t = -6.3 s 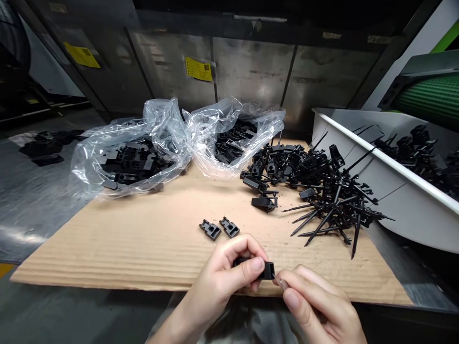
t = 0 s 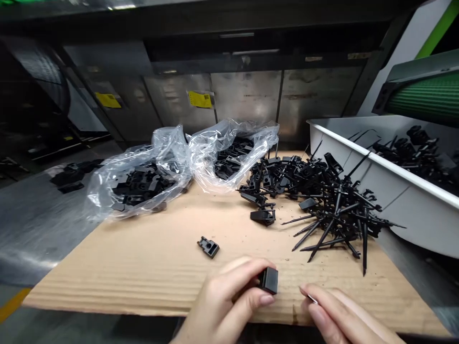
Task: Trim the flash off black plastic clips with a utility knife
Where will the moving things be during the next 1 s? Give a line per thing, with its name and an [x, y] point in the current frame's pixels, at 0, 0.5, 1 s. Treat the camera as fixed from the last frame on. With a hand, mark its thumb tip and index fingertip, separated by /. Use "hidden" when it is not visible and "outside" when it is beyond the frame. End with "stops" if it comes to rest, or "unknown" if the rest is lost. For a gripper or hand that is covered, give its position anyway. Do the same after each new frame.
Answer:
left hand: [269, 287]/[279, 275] [274, 303]/[286, 284] [273, 300]/[286, 277]

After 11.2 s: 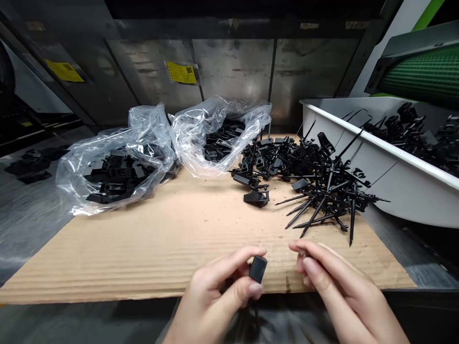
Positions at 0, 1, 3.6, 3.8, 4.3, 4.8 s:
utility knife: [303, 254] [284, 270] hidden outside outside hidden
black plastic runner: hidden hidden hidden hidden outside [307, 178]
long flat black clip lever: hidden hidden hidden hidden outside [356, 214]
left hand: [265, 288]/[268, 261] [262, 272]/[276, 268] unknown
right hand: [304, 269]/[288, 252] [293, 277]/[277, 264] [343, 241]/[333, 210] outside unknown

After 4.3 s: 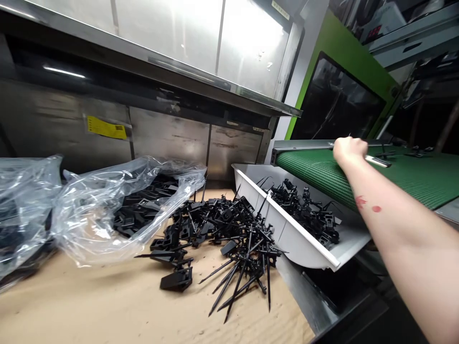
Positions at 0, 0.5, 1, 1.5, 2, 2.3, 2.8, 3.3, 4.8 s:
utility knife: [317, 215] [306, 315] outside outside outside outside outside outside outside
black plastic runner: [292, 205] [214, 269] outside outside [244, 286] hidden hidden hidden hidden
long flat black clip lever: [314, 214] [247, 303] outside outside outside outside outside outside outside

